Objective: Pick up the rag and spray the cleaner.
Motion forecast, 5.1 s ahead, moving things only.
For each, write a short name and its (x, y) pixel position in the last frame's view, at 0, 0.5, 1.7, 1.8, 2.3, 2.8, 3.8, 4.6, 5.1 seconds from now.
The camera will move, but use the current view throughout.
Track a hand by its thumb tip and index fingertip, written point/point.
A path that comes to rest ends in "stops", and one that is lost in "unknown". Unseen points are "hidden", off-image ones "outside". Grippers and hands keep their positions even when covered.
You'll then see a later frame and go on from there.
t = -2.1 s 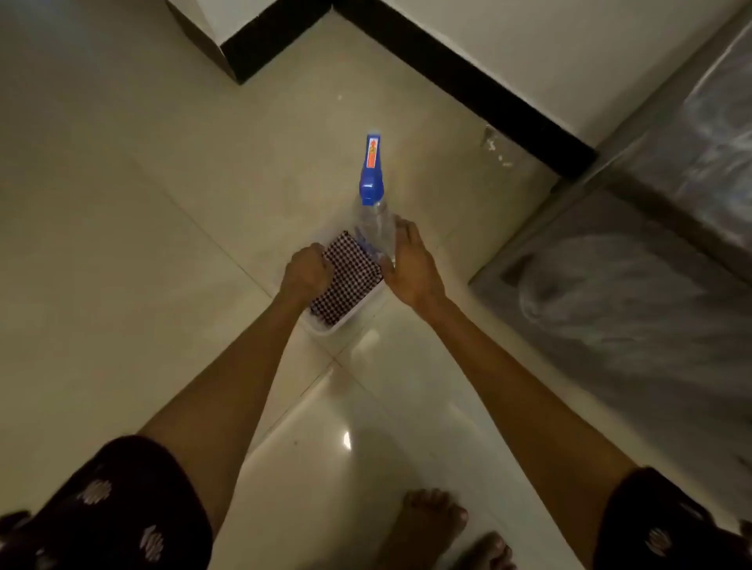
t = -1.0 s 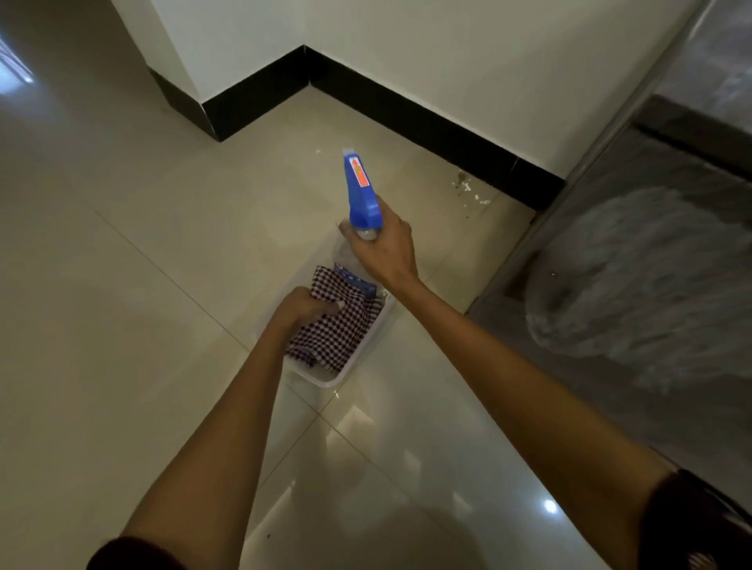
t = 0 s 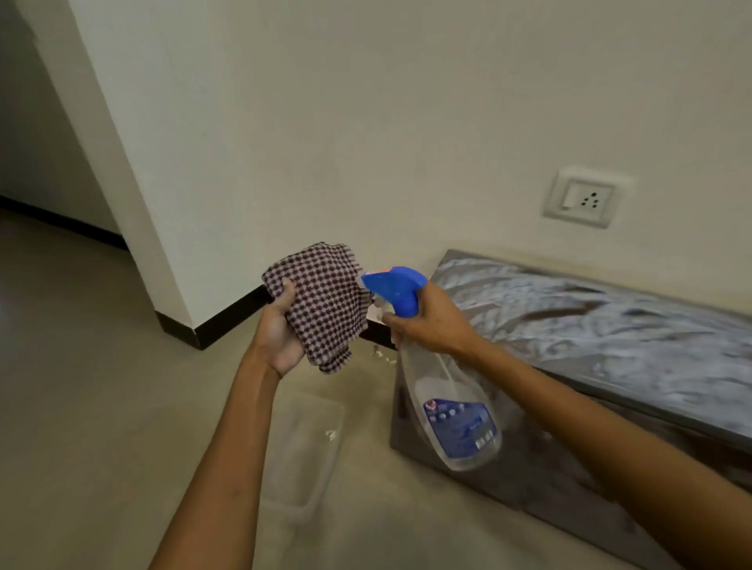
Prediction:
checkered rag: (322, 303) (437, 297) (529, 289) (526, 290) (512, 288) (522, 300) (521, 292) (499, 273) (487, 293)
clear spray bottle with blue nozzle: (437, 382) (574, 434) (659, 454) (662, 457) (646, 439) (643, 414) (652, 420) (656, 437) (641, 409)
left hand: (292, 278)/(325, 279) (398, 259)/(441, 265) (498, 248)/(528, 263) (493, 249)/(526, 264) (476, 247)/(518, 261) (481, 253)/(531, 273) (476, 239)/(524, 259) (450, 234)/(497, 243) (437, 247)/(489, 263)
right hand: (382, 313)/(388, 298) (484, 320)/(499, 314) (572, 333)/(595, 326) (574, 333)/(595, 334) (566, 322)/(590, 318) (587, 286)/(616, 305) (592, 299)/(612, 310) (561, 321)/(578, 320) (582, 287)/(603, 304)

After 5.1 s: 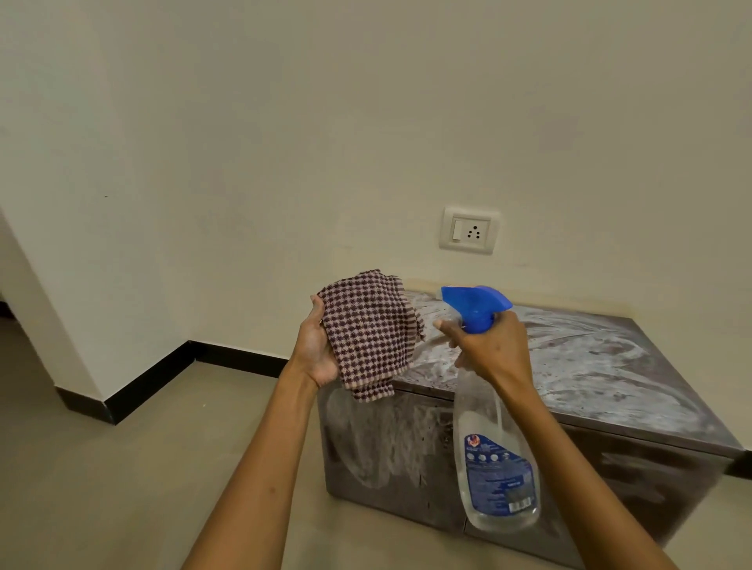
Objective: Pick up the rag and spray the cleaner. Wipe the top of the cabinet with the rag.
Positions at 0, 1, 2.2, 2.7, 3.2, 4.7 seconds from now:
checkered rag: (369, 331) (127, 484) (163, 512) (353, 362) (413, 346) (375, 353)
clear spray bottle with blue nozzle: (491, 417) (228, 436) (219, 468) stops
left hand: (319, 295)/(369, 304) (50, 484)/(112, 462) (99, 494)/(150, 483) (311, 316)/(324, 321) (323, 336)/(331, 343) (309, 345)/(326, 343)
right hand: (435, 317)/(456, 329) (177, 391)/(199, 383) (220, 448)/(191, 470) (358, 343)/(354, 339) (377, 359)/(377, 335) (367, 388)/(336, 380)

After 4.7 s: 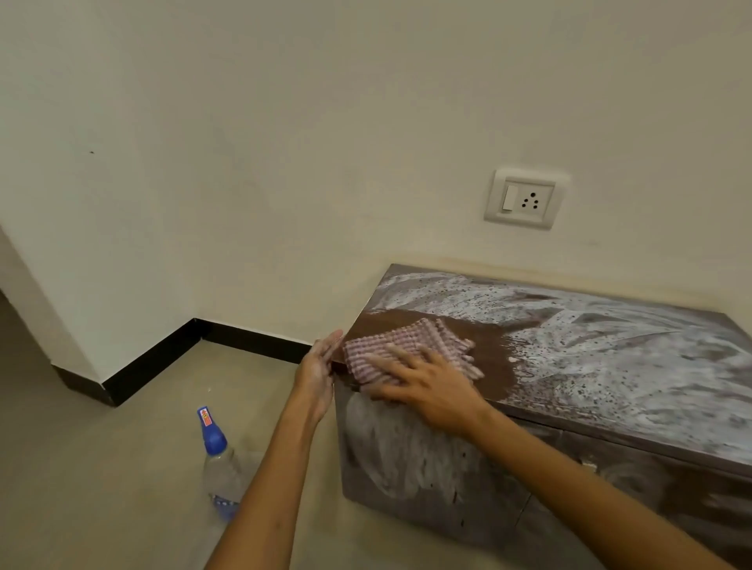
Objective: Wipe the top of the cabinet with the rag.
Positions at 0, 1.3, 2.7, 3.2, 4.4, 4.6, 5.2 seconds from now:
checkered rag: (411, 350) (401, 313) (509, 371) (590, 414) (644, 358) (577, 329) (584, 314)
left hand: (327, 336)/(348, 333) (348, 299)/(356, 293) (404, 334)/(413, 328) (425, 368)/(434, 358) (521, 353)/(517, 345) (521, 351)/(512, 328) (524, 349)/(515, 325)
right hand: (400, 394)/(361, 381) (382, 331)/(364, 311) (494, 405)/(468, 360) (565, 458)/(530, 409) (589, 354)/(571, 328) (543, 333)/(526, 311) (552, 319)/(537, 298)

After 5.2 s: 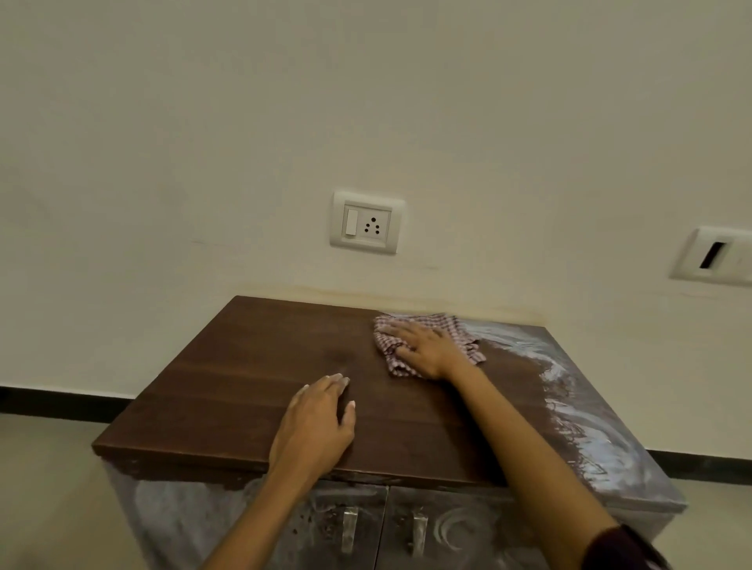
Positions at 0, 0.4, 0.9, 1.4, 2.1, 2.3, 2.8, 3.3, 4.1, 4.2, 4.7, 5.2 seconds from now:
checkered rag: (425, 341) (430, 348) (533, 339) (555, 343) (510, 428) (591, 410) (641, 465) (657, 496) (562, 476) (465, 458) (403, 450) (273, 405)
left hand: (354, 392)/(349, 363) (352, 391)/(350, 357) (353, 392)/(351, 359) (350, 393)/(349, 361) (351, 397)/(350, 370) (353, 399)/(350, 375) (349, 402)/(347, 383) (350, 404)/(351, 385) (346, 401)/(352, 386) (339, 392)/(351, 382) (203, 393)/(217, 375) (112, 394)/(130, 385)
right hand: (395, 349)/(383, 327) (388, 350)/(379, 329) (491, 333)/(489, 321) (516, 335)/(523, 320) (484, 466)/(447, 421) (553, 405)/(538, 374) (613, 450)/(593, 414) (636, 475)/(614, 436) (495, 483)/(476, 457) (392, 481)/(382, 449) (327, 477)/(335, 429) (198, 403)/(221, 365)

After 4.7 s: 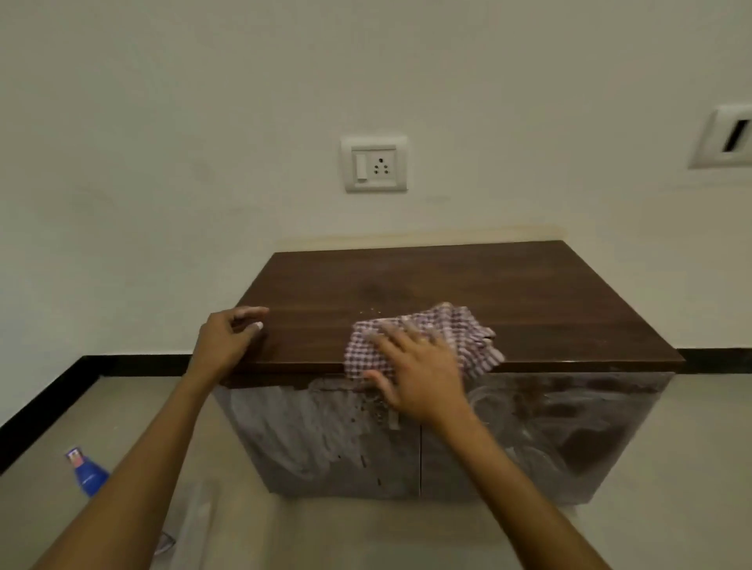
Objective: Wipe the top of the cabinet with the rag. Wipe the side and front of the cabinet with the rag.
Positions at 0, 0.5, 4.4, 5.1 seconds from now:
checkered rag: (423, 343) (315, 326) hidden hidden
left hand: (259, 320)/(267, 306) (193, 329)/(204, 324) unknown
right hand: (364, 367)/(366, 336) (257, 328)/(269, 301) unknown

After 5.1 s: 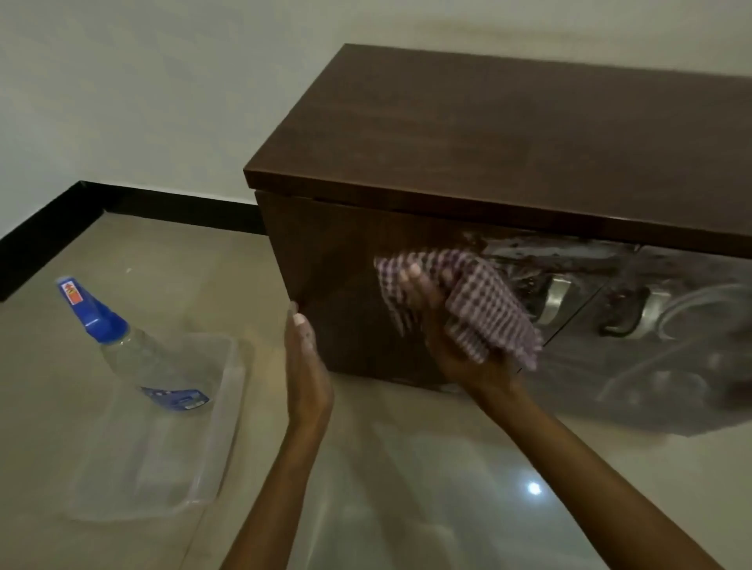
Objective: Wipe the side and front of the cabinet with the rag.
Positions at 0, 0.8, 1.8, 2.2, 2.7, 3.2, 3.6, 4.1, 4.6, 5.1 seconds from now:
checkered rag: hidden (481, 256) (701, 257) (676, 269) (591, 334) (505, 357) (492, 356) (537, 376) (569, 356) (533, 359)
left hand: (292, 315)/(286, 294) (292, 207)/(233, 164) (478, 246)/(478, 173) (473, 241)/(477, 171) (478, 244)/(479, 171) (483, 248)/(478, 176) (480, 249)/(478, 176) (481, 248)/(479, 173) (481, 248)/(477, 174) (476, 264)/(468, 183)

